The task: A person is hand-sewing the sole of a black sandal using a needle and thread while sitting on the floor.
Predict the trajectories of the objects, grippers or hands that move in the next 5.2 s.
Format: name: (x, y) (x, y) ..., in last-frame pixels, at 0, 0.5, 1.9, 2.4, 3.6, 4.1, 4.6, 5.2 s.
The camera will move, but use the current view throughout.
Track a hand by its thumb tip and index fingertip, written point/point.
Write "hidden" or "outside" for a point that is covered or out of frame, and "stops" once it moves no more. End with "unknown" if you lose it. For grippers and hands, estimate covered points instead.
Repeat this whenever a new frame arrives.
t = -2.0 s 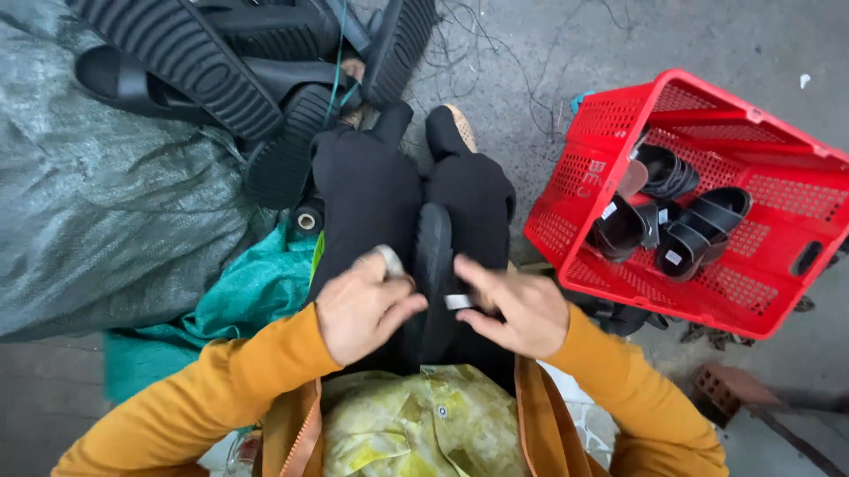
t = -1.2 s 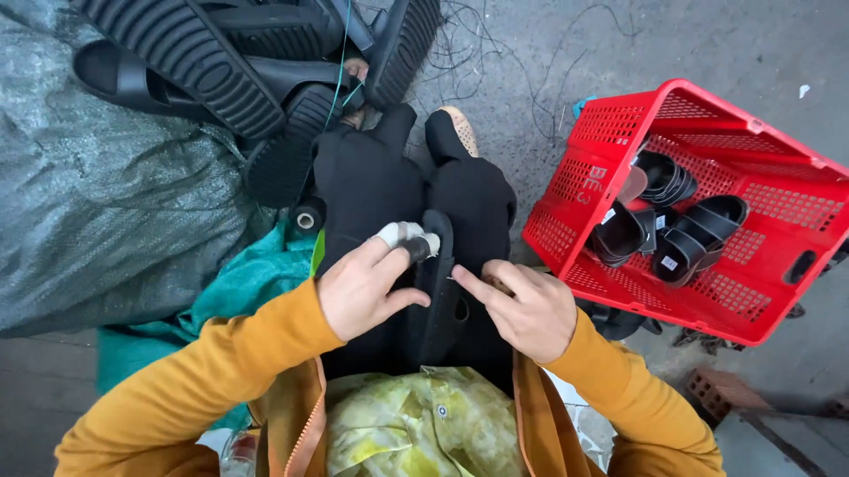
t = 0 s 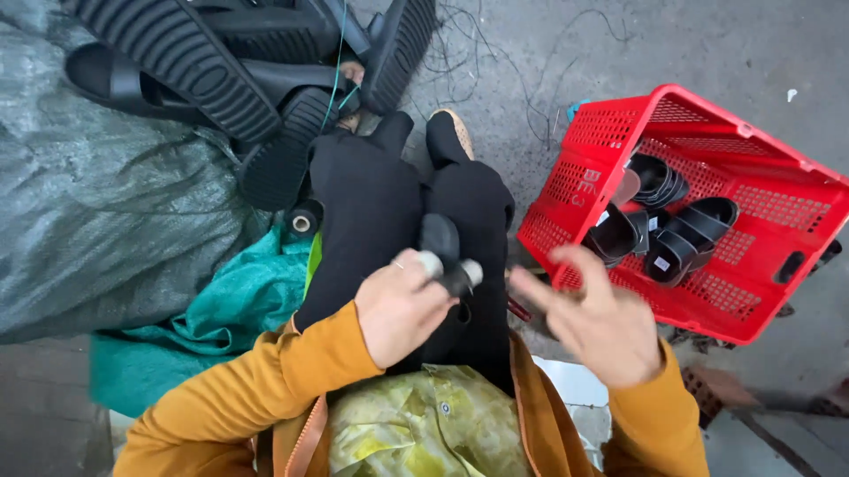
black sandal: (442, 281) (442, 269) (437, 290) (437, 281) (433, 289) (432, 291) (439, 280) (400, 236)
wooden-handled sewing awl: (579, 281) (719, 275) (487, 284) (461, 269) (496, 281) (445, 275) hidden hidden
left hand: (464, 295)/(443, 290) (438, 306)/(432, 303) (450, 305)/(425, 261) (455, 304)/(424, 243) (442, 311)/(432, 244) (440, 319)/(423, 234) (411, 302)/(419, 279) (402, 242)/(406, 210)
right hand: (537, 303)/(503, 280) (673, 274)/(694, 272) (492, 289)/(454, 263) (459, 285)/(456, 259) (501, 282)/(459, 260) (464, 285)/(451, 266) (460, 285)/(464, 272) (517, 290)/(488, 263)

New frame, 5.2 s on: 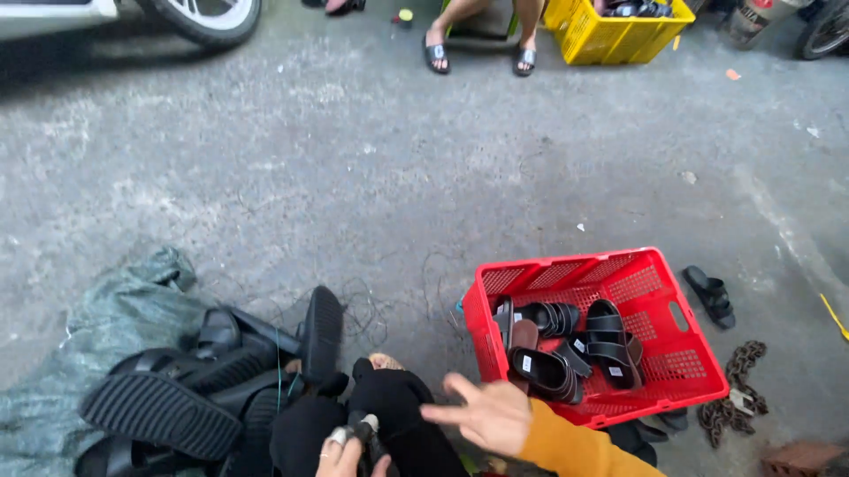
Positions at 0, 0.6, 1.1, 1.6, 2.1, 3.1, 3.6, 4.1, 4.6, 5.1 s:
black sandal: (371, 448) (370, 421) (371, 429) (373, 437) (375, 449) (386, 469) (386, 474) (385, 472) (385, 471) (370, 460)
wooden-handled sewing awl: hidden (426, 443) (423, 442) (419, 440) (414, 439) (405, 422) (412, 427) (389, 451) (382, 449) (420, 451)
left hand: (383, 459)/(373, 427) (368, 442)/(365, 425) (355, 430)/(352, 414) unknown
right hand: (457, 432)/(422, 421) (411, 451)/(413, 451) (420, 415)/(418, 412) (411, 457)/(396, 405) (399, 447)/(391, 450) (408, 430)/(374, 429) (423, 433)/(383, 437) (404, 455)/(388, 445) (397, 452)/(378, 444) (440, 445)/(425, 439)

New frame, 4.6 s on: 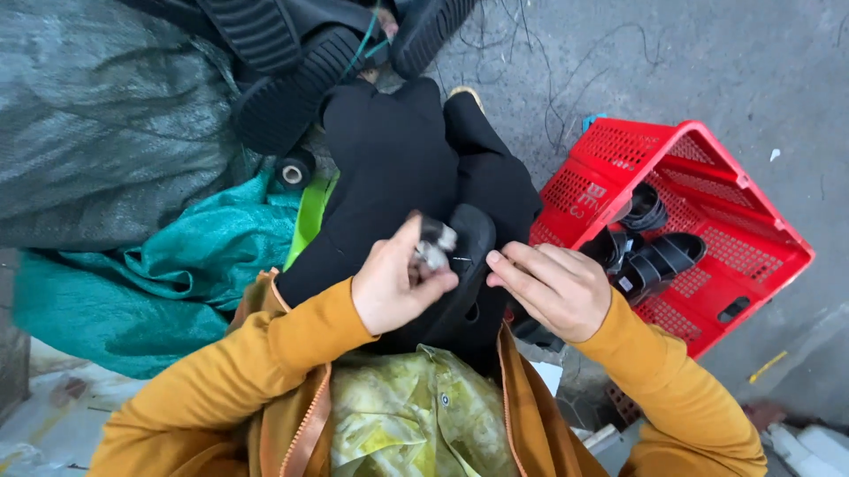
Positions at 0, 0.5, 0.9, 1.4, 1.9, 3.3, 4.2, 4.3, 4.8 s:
black sandal: (458, 272) (464, 262) (466, 250) (467, 259) (467, 262) (464, 258) (486, 273) stops
wooden-handled sewing awl: (486, 264) (512, 286) (504, 260) (518, 257) (527, 253) (511, 289) (518, 298) (526, 295) (515, 269)
left hand: (450, 281)/(445, 249) (478, 287)/(467, 289) (461, 278)/(458, 268) (320, 172)/(308, 171) (453, 267)/(460, 219) (472, 281)/(467, 280) (491, 250)/(501, 264) (518, 195)/(514, 216) (409, 155)/(440, 117)
right hand: (501, 279)/(488, 257) (538, 299)/(526, 282) (513, 272)/(501, 254) (524, 267)/(498, 240) (526, 263)/(495, 236) (544, 294)/(511, 271) (500, 295)/(495, 284) (502, 290)/(497, 279) (518, 281)/(503, 253)

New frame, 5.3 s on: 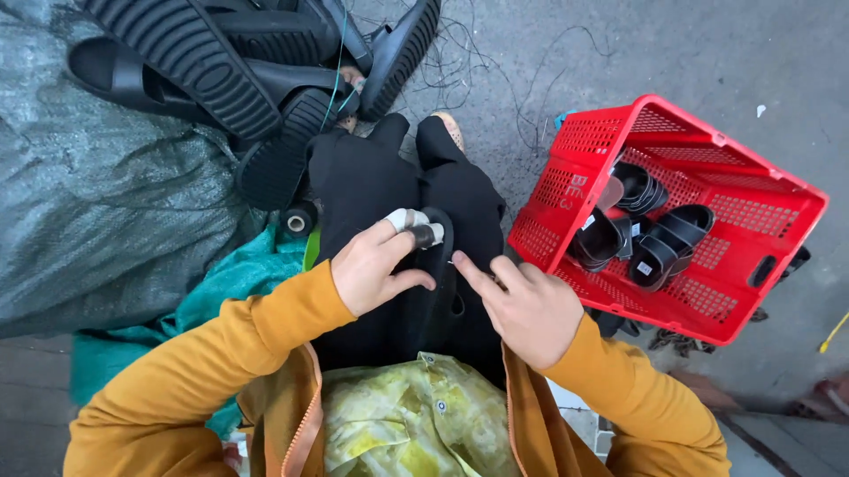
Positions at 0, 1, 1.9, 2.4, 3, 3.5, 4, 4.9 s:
black sandal: (435, 278) (426, 275) (443, 262) (437, 256) stops
wooden-handled sewing awl: (486, 273) (463, 268) (476, 252) (478, 241) (484, 281) (482, 272) (526, 275) (514, 276)
red thread snips: hidden hidden hidden hidden (540, 282) (540, 282) (520, 282) (497, 282)
left hand: (446, 286)/(430, 238) (421, 272)/(422, 257) (436, 276)/(435, 241) (434, 257)/(431, 232) (436, 241)/(408, 246) (444, 256)/(419, 225) (400, 214)/(384, 220) (434, 223)/(436, 208)
right hand: (488, 277)/(453, 251) (459, 276)/(462, 256) (477, 250)/(470, 247) (472, 238)/(468, 231) (470, 283)/(483, 238) (462, 264)/(462, 267) (508, 272)/(516, 247) (504, 300)/(506, 295)

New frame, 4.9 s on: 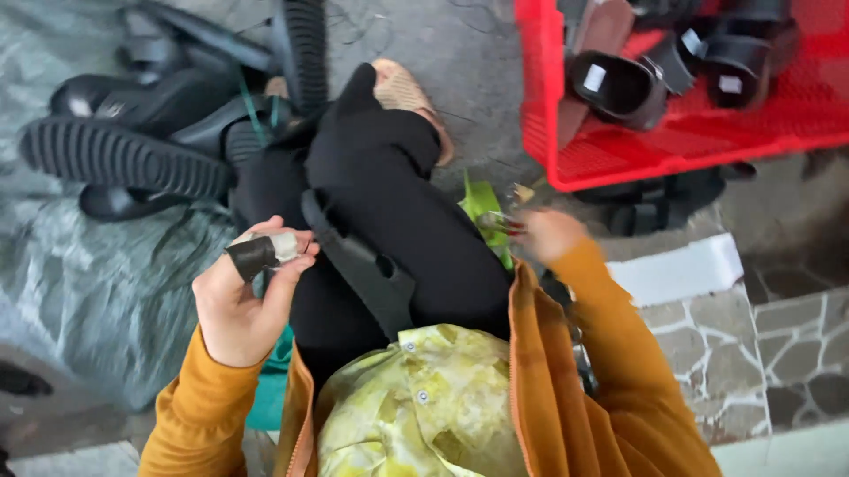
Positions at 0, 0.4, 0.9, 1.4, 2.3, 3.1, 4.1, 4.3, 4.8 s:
black sandal: (361, 265) (361, 265) (361, 265) (361, 265) (347, 269) (353, 237) (425, 177) (535, 199) (642, 163)
wooden-handled sewing awl: (456, 248) (449, 252) (408, 246) (401, 244) (330, 271) hidden hidden hidden hidden
red thread snips: (501, 225) (379, 266) (357, 245) (355, 245) (293, 268) (416, 319) (498, 338) (724, 307) (622, 202)
left hand: (315, 259)/(301, 249) (318, 244)/(307, 242) (293, 248)/(281, 243) (306, 251)/(291, 243) (319, 281)/(316, 273) (280, 303)/(312, 244) (404, 329)/(368, 239) (295, 310)/(272, 276) (225, 289)/(206, 271)
right hand: (521, 239)/(525, 230) (425, 246)/(410, 244) (378, 247)/(356, 222) (369, 248)/(354, 223) (326, 250)/(309, 235) (404, 297)/(393, 271) (493, 313)/(510, 310) (657, 303)/(704, 277) (623, 215)/(631, 206)

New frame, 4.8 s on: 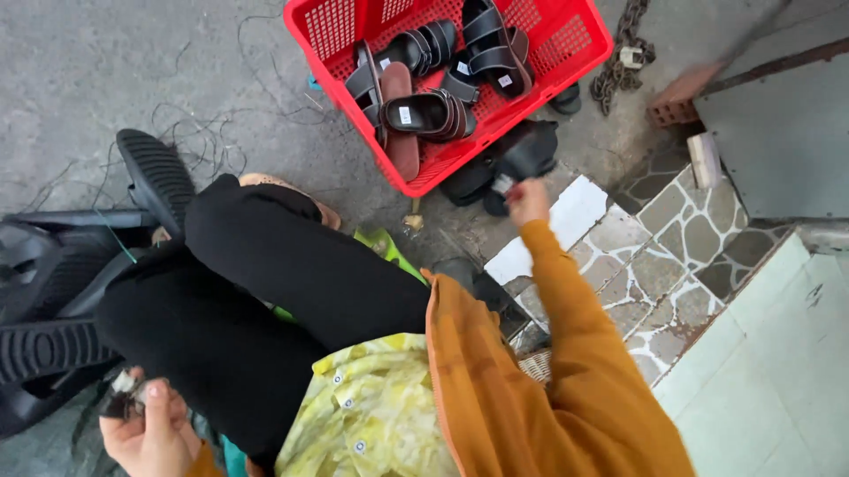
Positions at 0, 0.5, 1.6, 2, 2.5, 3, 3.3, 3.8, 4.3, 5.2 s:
black sandal: (511, 156) (534, 190) stops
black sandal: (183, 303) (183, 303) (183, 303) (213, 304) (186, 386) (195, 377) (273, 404) (261, 327) (275, 348) (267, 333)
wooden-handled sewing awl: hidden (454, 226) (360, 178) (310, 153) (398, 147) (374, 271) (354, 364) (339, 312) (378, 365) (356, 370)
red thread snips: (508, 189) (431, 217) hidden hidden hidden hidden hidden hidden (372, 292) hidden
left hand: (158, 388)/(134, 378) (218, 363)/(195, 350) (179, 354)/(160, 365) (220, 341)/(184, 346) (196, 403)/(176, 409) (186, 451)/(168, 455) (266, 414)/(234, 412) (356, 394)/(274, 355) (240, 417)/(231, 428) (364, 394)/(324, 381)
right hand: (516, 200)/(517, 190) (438, 228)/(436, 211) (411, 163)/(412, 145) (293, 161)/(269, 149) (375, 147)/(359, 135) (333, 266)/(300, 253) (343, 393)/(296, 350) (310, 329)/(310, 287) (383, 356)/(348, 352) (371, 372)/(353, 365)

